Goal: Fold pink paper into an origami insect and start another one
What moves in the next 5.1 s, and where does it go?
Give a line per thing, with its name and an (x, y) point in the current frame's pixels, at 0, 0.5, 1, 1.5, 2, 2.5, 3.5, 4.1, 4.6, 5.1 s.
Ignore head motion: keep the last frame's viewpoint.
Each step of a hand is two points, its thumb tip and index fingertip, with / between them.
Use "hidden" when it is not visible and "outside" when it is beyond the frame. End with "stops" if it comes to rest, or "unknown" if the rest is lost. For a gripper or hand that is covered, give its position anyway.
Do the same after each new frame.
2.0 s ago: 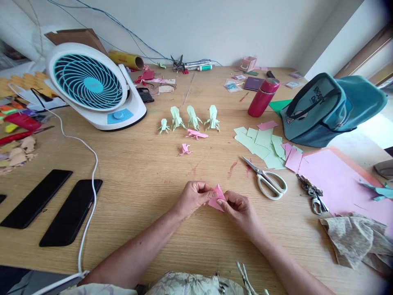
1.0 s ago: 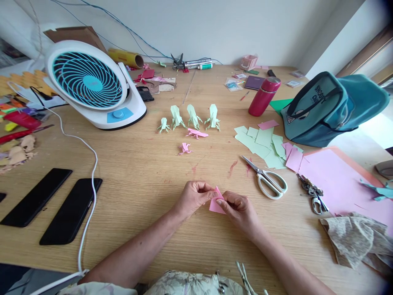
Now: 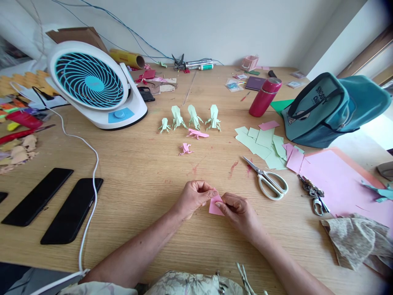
folded pink paper: (216, 204) (215, 204) (223, 194) (226, 199) (227, 209) (221, 201) (219, 185) stops
left hand: (222, 193)/(213, 196) (219, 188)/(210, 194) (222, 195)/(216, 199) (224, 198)/(215, 205) (220, 205)/(215, 208) (219, 193)/(212, 200) (216, 186)/(209, 191) (217, 187)/(211, 191) (219, 189)/(211, 193) (220, 193)/(214, 199)
right hand: (215, 204)/(229, 216) (214, 204)/(228, 217) (223, 195)/(226, 206) (221, 198)/(225, 204) (240, 184)/(237, 189) (221, 198)/(228, 209) (218, 195)/(228, 205) (218, 195)/(228, 204) (220, 196)/(228, 205) (218, 200)/(223, 209)

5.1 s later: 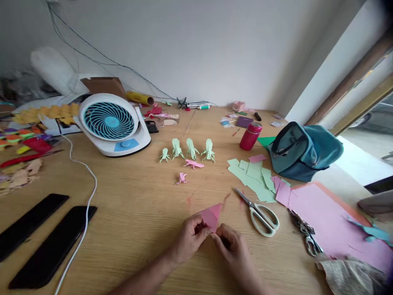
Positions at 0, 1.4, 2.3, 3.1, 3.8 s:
folded pink paper: (211, 216) (217, 232) (211, 228) (208, 229) (206, 245)
right hand: (211, 235)/(217, 246) (222, 229)/(221, 225) (218, 228)/(218, 231) (214, 232)/(210, 223) (210, 241)/(206, 237)

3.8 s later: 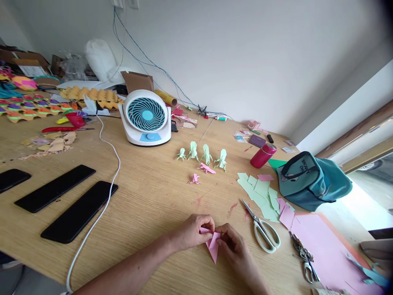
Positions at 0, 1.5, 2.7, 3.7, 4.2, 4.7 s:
folded pink paper: (212, 243) (212, 259) (217, 258) (214, 253) stops
left hand: (209, 237)/(214, 236) (213, 262)/(214, 252) (219, 251)/(216, 250) (207, 240)/(204, 241) (206, 239)/(203, 240) (204, 238)/(201, 239)
right hand: (217, 241)/(213, 236) (219, 253)/(218, 256) (226, 247)/(227, 254) (219, 250)/(220, 258) (219, 246)/(224, 259) (218, 245)/(225, 258)

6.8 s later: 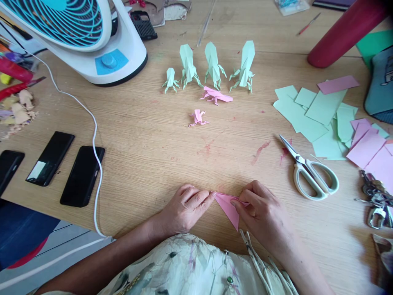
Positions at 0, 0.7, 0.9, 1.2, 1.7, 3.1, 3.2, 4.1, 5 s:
folded pink paper: (230, 208) (229, 208) (229, 207) (229, 206) (230, 207) (231, 208) (232, 208) (236, 210) (238, 205)
left hand: (205, 208)/(216, 194) (205, 207)/(215, 192) (205, 207)/(216, 192) (204, 206)/(215, 194) (205, 207)/(219, 194) (214, 217)/(220, 195) (219, 224)/(222, 196) (225, 219)/(232, 192) (234, 208)/(222, 212)
right hand: (235, 199)/(242, 210) (238, 197)/(242, 209) (237, 197)/(242, 209) (239, 196)/(242, 206) (241, 196)/(242, 205) (243, 196)/(248, 207) (243, 197)/(248, 206) (243, 196)/(247, 204) (238, 213)/(238, 208)

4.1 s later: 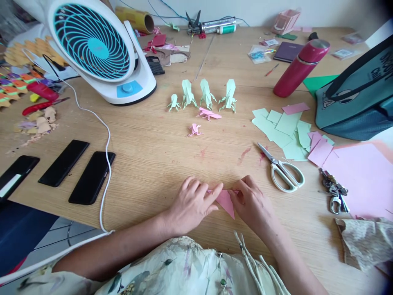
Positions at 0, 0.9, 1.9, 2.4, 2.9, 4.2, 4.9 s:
folded pink paper: (226, 202) (226, 192) (223, 195) (225, 192) (232, 185) stops
left hand: (217, 210)/(223, 187) (223, 193)/(214, 199) (229, 192)/(221, 195) (233, 190)/(228, 191) (242, 184)/(232, 187) (241, 179)/(230, 182) (241, 179)/(232, 183)
right hand: (232, 190)/(235, 197) (225, 196)/(227, 195) (224, 200)/(229, 200) (226, 196)/(230, 198) (233, 188)/(235, 190) (234, 184)/(236, 188) (237, 182)/(237, 186)

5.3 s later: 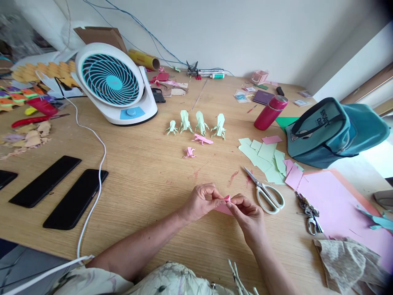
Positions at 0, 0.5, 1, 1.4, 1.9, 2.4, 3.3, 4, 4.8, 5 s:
folded pink paper: (224, 206) (224, 206) (225, 208) (225, 208) (228, 208) (225, 206) (217, 197) (218, 203) (214, 210) (214, 210)
left hand: (230, 201)/(223, 204) (230, 202)/(223, 205) (231, 203)/(223, 206) (231, 203)/(222, 207) (232, 203)/(224, 207) (231, 200)/(220, 206) (219, 189)/(213, 193) (223, 195)/(216, 201) stops
right hand: (228, 203)/(228, 206) (228, 204)/(227, 206) (229, 204)/(228, 206) (228, 204)/(227, 206) (230, 203)/(230, 206) (228, 203)/(229, 200) (231, 200)/(227, 194) (222, 204)/(222, 208) (216, 207)/(222, 214) (217, 208)/(220, 212)

